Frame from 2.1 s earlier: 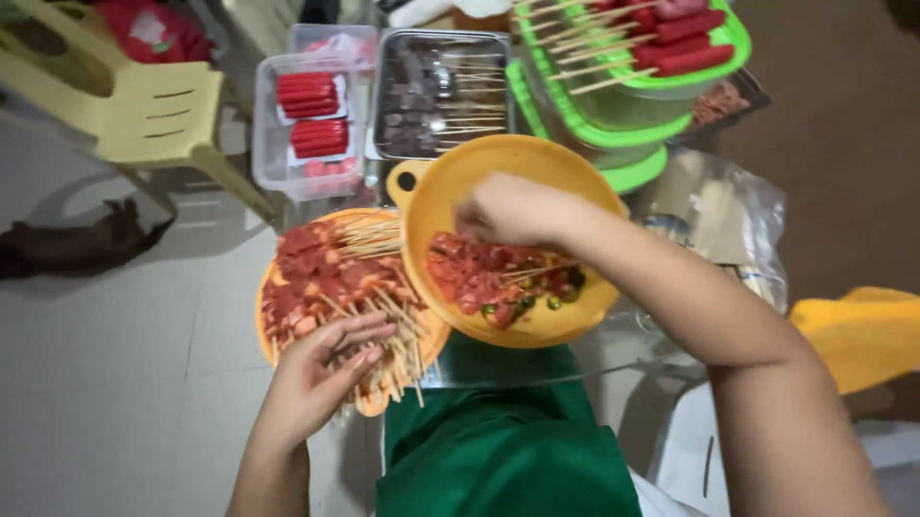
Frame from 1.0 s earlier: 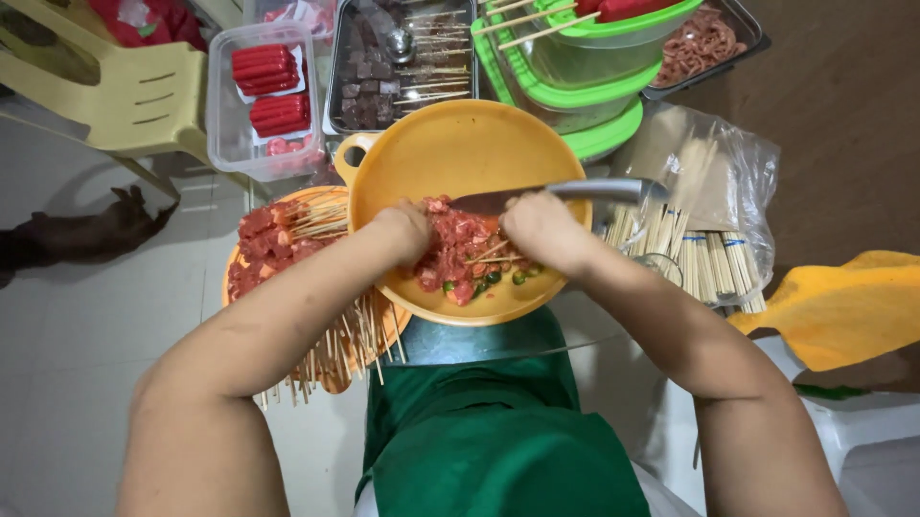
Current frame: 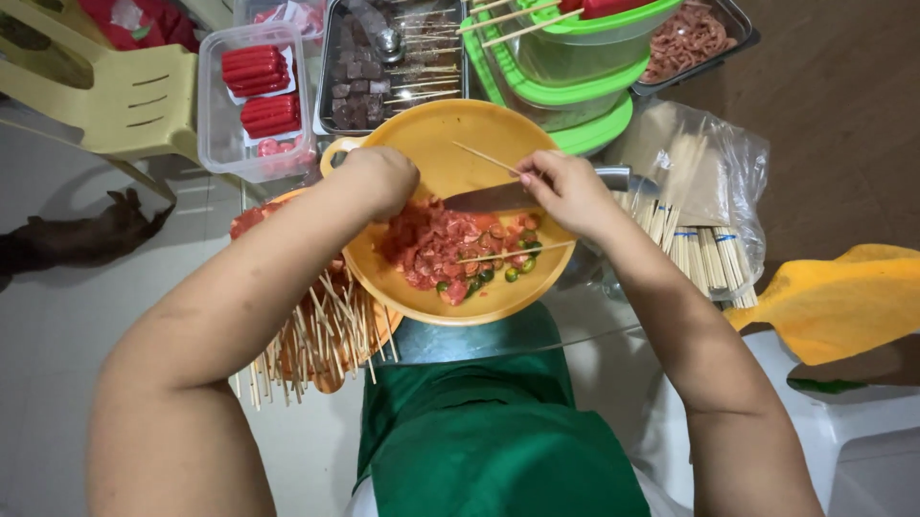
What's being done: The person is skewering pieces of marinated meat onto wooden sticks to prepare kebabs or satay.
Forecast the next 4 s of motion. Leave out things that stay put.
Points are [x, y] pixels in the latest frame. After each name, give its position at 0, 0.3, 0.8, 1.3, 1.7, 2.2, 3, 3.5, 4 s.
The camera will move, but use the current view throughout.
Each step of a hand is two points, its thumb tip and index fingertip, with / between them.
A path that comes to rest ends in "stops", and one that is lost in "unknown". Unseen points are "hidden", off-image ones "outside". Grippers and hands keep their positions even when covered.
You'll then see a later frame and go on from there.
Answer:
wooden skewer: [503, 165] [502, 169] [509, 166] [513, 167] [490, 189] [489, 196] [487, 203] [480, 212] [494, 233]
small pale cube of pork fat: hidden hidden hidden [490, 220] [437, 156] [437, 153] [437, 152] [438, 153] [437, 159]
left hand: [376, 218]/[390, 196] [421, 269]/[409, 252] [510, 229]/[503, 225] [489, 227]/[491, 214] [432, 152]/[435, 147] [434, 151]/[433, 148] [441, 150]/[425, 142] [442, 150]/[425, 143] [428, 144]/[433, 130]
right hand: [523, 176]/[517, 174] [520, 181]/[514, 177] [524, 176]/[518, 173] [526, 177]/[520, 170] [506, 209]/[499, 195] [507, 216]/[496, 203] [504, 218]/[492, 212] [492, 221]/[473, 216] [494, 223]/[478, 221]

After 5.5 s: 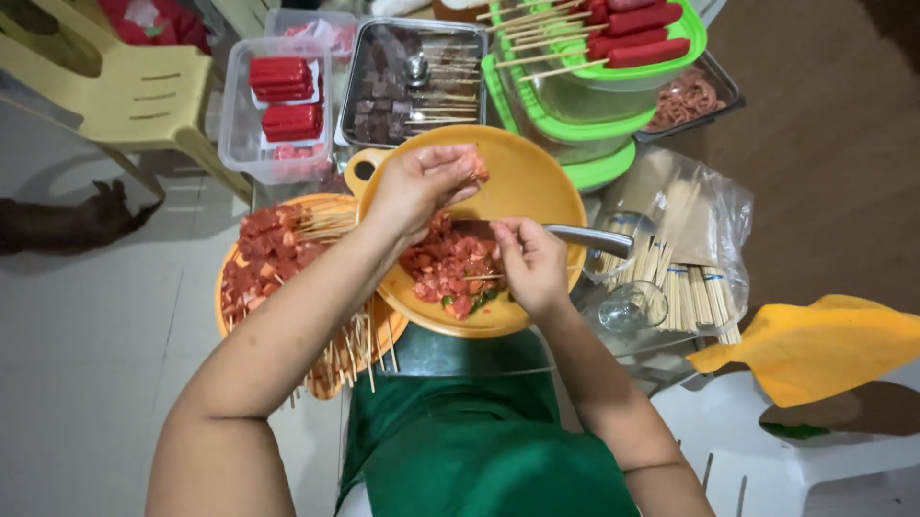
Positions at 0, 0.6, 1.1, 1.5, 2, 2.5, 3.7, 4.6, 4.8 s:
wooden skewer: [497, 234] [502, 223] [490, 220] [496, 215] [500, 239] [502, 238] [502, 225] [501, 227] [497, 215]
small pale cube of pork fat: [476, 168] [480, 160] [479, 169] [493, 175] [485, 205] [486, 206] [490, 197] stops
red marinated meat slice: hidden hidden hidden hidden hidden [427, 227] [451, 206] [484, 188] [483, 183]
left hand: [475, 158]/[471, 148] [475, 175]/[469, 144] [480, 152]/[482, 146] [494, 158]/[493, 156] [411, 215]/[409, 215] [413, 221]/[411, 214] [428, 230]/[426, 222] [419, 241]/[421, 233] [423, 244]/[417, 231]
right hand: [494, 230]/[488, 228] [508, 218]/[495, 224] [487, 223]/[478, 219] [499, 195]/[483, 197] [494, 221]/[485, 220] [496, 222]/[488, 221] [502, 215]/[497, 208] stops

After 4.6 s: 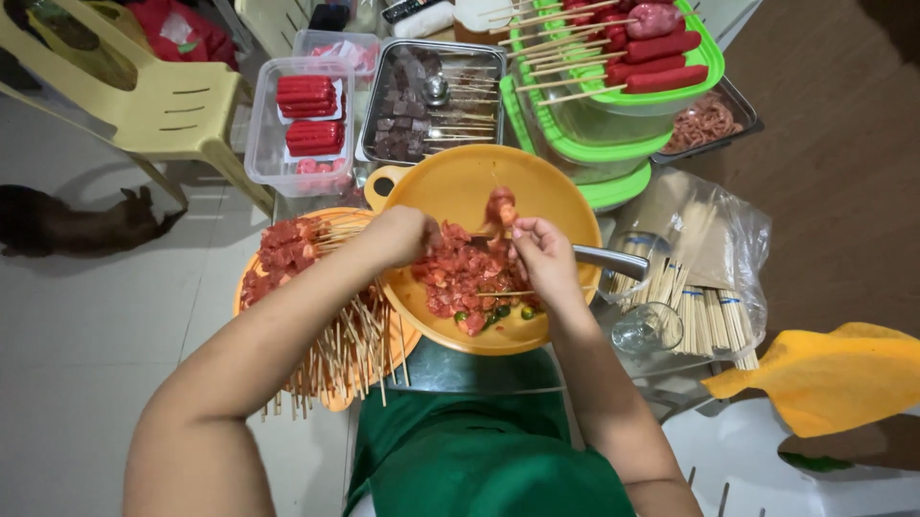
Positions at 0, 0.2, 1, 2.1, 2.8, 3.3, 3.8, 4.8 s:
wooden skewer: [515, 244] [511, 232] hidden [542, 228] [530, 268] [524, 254] [524, 252] [513, 282]
small pale cube of pork fat: [507, 215] [504, 212] hidden [525, 216] [512, 260] [506, 239] [506, 237] [498, 271]
red marinated meat slice: [499, 205] [499, 201] [450, 232] [454, 230] [443, 218] [428, 222] [436, 220] [441, 225]
kitchen knife with silver handle: [561, 251] [561, 251] [553, 254] [550, 263] [536, 261] [556, 242] stops
left hand: [434, 255]/[436, 247] [437, 258]/[431, 245] [453, 229]/[447, 237] [449, 245]/[452, 233] [446, 210]/[445, 217] [436, 245]/[430, 233] [442, 225]/[458, 223] [455, 243]/[456, 218]
right hand: [518, 231]/[515, 225] [514, 228]/[510, 221] [540, 219]/[546, 228] [539, 232]/[537, 223] [522, 274]/[525, 271] [520, 253]/[517, 250] [518, 253]/[513, 246] [516, 288]/[508, 283]

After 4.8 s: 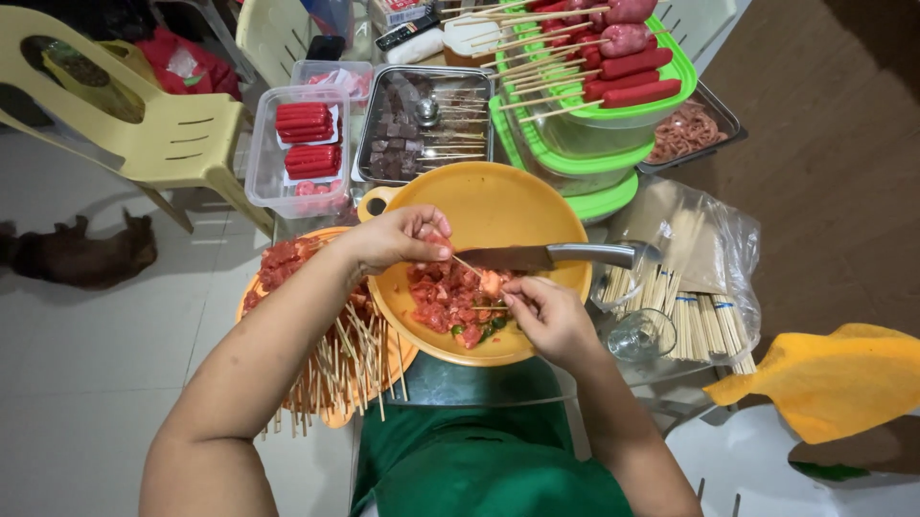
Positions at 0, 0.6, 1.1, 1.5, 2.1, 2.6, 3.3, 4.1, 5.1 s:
small pale cube of pork fat: [490, 283] [497, 287] [495, 277] [489, 263] [487, 268] stops
red marinated meat slice: [434, 240] [445, 253] [450, 239] [464, 225] [456, 226] [458, 233] [453, 230] [456, 238] [454, 227]
left hand: [448, 257]/[449, 234] [456, 269]/[458, 238] [467, 249]/[458, 217] [445, 203]/[479, 221] [464, 223]/[467, 215] [469, 228]/[470, 225] [457, 222]/[454, 211] [466, 234]/[461, 232] [447, 208]/[448, 206]
right hand: [508, 299]/[500, 294] [515, 303]/[507, 301] [510, 295]/[501, 288] [503, 285]/[495, 275] [499, 291]/[497, 276] [493, 289]/[488, 276] [492, 291]/[486, 285] [486, 284]/[483, 281] [494, 288]/[486, 278]

